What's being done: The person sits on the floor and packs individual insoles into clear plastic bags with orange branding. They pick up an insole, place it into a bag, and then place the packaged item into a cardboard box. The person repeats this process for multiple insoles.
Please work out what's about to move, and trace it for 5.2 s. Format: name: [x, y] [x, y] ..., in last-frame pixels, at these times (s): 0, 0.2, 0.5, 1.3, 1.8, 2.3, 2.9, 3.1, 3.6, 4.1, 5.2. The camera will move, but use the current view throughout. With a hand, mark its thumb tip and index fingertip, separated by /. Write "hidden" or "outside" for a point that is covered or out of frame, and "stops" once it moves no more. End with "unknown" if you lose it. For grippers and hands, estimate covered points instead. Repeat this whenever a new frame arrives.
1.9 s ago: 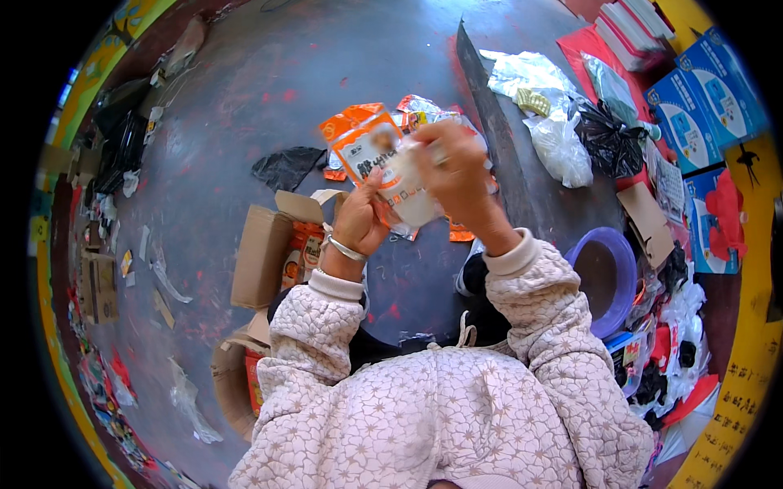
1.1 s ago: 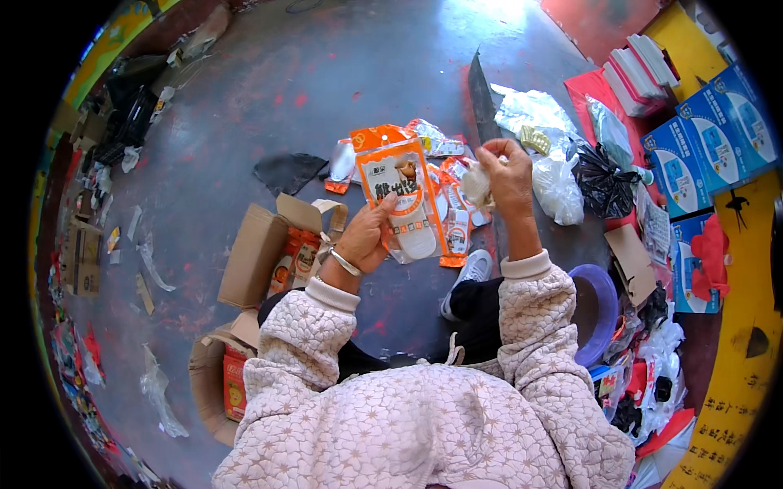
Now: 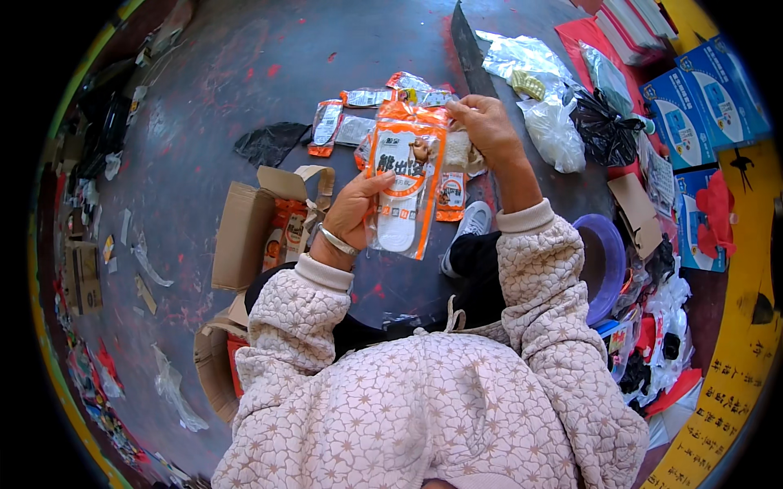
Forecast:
orange and clear insole packet: [403, 178] [395, 176] [390, 177] [384, 160] [383, 159] [401, 160] [359, 180] [359, 184] [388, 191] [363, 169] [370, 174]
off-white wiping cloth: [460, 153] [449, 125] [408, 148] [384, 152] [459, 135] [447, 178] [381, 166] [377, 170] [409, 117] [449, 128] [404, 133]
left hand: [385, 170]/[402, 167] [380, 165]/[396, 163] [377, 168]/[395, 163] [351, 152]/[382, 141] [352, 147]/[383, 139] [377, 161]/[384, 158] [320, 134]/[381, 127] [330, 146]/[376, 140] [361, 148]/[401, 145] [323, 137]/[372, 123] [368, 160]/[352, 127]
right hand: [452, 100]/[451, 110] [449, 93]/[455, 96] [418, 116]/[424, 113] [398, 151]/[391, 121] [464, 103]/[453, 111] [428, 130]/[423, 132] [391, 196]/[384, 189] [386, 215]/[378, 206] [415, 131]/[407, 105] [457, 121]/[444, 112] [456, 104]/[458, 101]

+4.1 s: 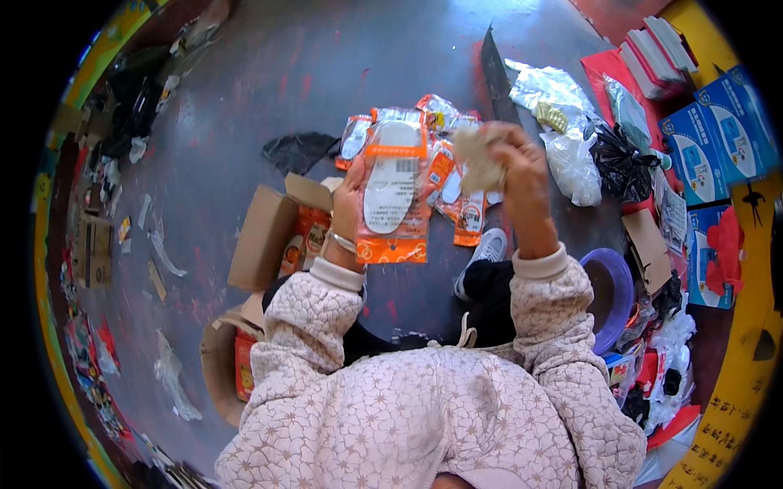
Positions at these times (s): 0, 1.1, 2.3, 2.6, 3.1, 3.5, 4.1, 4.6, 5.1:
orange and clear insole packet: [394, 187] [400, 193] [408, 214] [413, 200] [410, 205] [412, 244] [417, 256] [417, 222] [424, 218]
off-white wiping cloth: [478, 158] [435, 156] [436, 192] [422, 177] [419, 179] [428, 178] [403, 199] [421, 189] [480, 194]
left hand: [360, 153]/[406, 144] [399, 179]/[386, 146] [408, 173]/[431, 168] [414, 186]/[405, 152] [406, 178]/[400, 155] [414, 177]/[408, 154] [377, 175]/[409, 159] [392, 172]/[432, 173] [415, 185]/[424, 161]
right hand: [486, 151]/[474, 141] [485, 133]/[487, 130] [436, 159]/[431, 136] [457, 146]/[460, 136] [448, 157]/[448, 142] [440, 173]/[438, 142] [414, 184]/[425, 146] [422, 146]/[417, 135] [467, 150]/[447, 160]

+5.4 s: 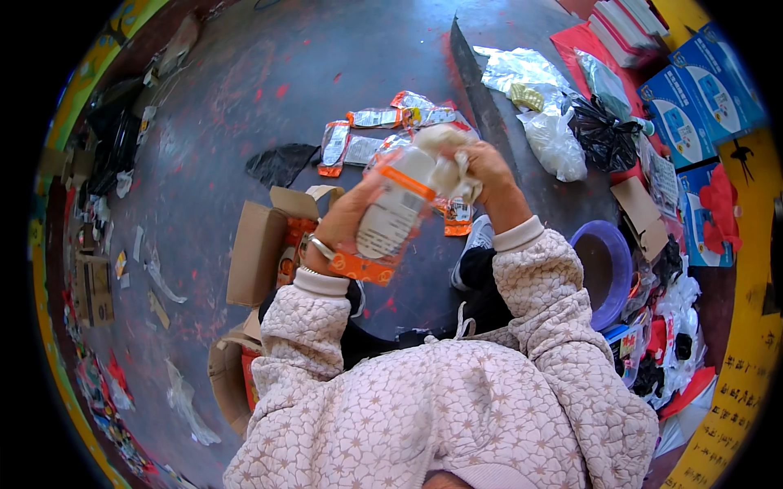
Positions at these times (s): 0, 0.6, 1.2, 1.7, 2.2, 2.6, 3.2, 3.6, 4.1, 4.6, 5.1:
orange and clear insole packet: [391, 215] [404, 224] [403, 230] [386, 135] [352, 166] [339, 162] [338, 163] [365, 180] [385, 191] [356, 163] [360, 174]
off-white wiping cloth: [450, 159] [442, 169] [430, 156] [462, 134] [420, 165] [458, 107] [460, 130] [365, 158] [459, 128] [351, 186] [467, 152]
left hand: [382, 178]/[395, 154] [407, 211]/[398, 156] [409, 214]/[399, 163] [326, 176]/[380, 150] [355, 161]/[369, 150] [346, 158]/[357, 145] [336, 156]/[358, 146] [365, 166]/[392, 156] [359, 166]/[410, 166] [326, 160]/[378, 146] [312, 154]/[369, 140]
right hand: [440, 147]/[434, 142] [442, 136]/[428, 156] [424, 167]/[419, 164] [459, 126]/[455, 123] [418, 153]/[412, 147] [448, 129]/[454, 110] [465, 123]/[458, 113] [373, 195]/[369, 154] [479, 105]/[461, 105] [372, 219]/[347, 193] [488, 130]/[469, 134]

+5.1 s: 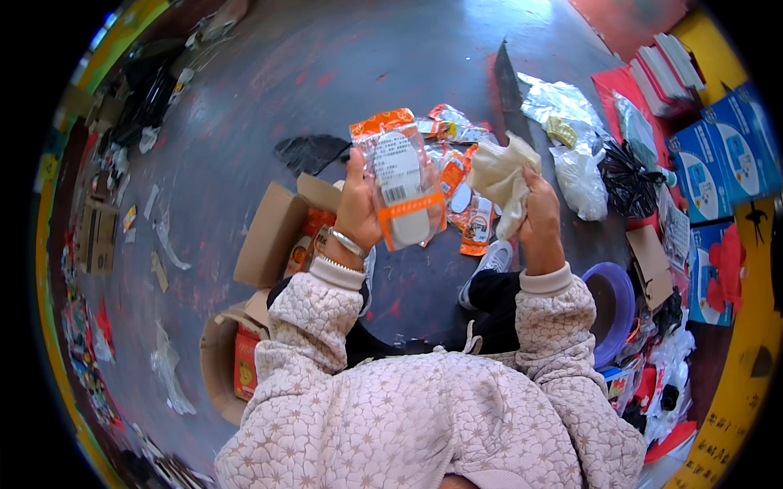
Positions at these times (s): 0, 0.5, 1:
orange and clear insole packet: [399, 178] [431, 200] [384, 176]
off-white wiping cloth: [503, 177] [473, 167] [470, 190]
left hand: [355, 149]/[413, 148] [436, 218]/[448, 196] [387, 184]/[401, 158]
right hand: [527, 160]/[508, 160] [457, 166]/[459, 160] [471, 192]/[470, 180]

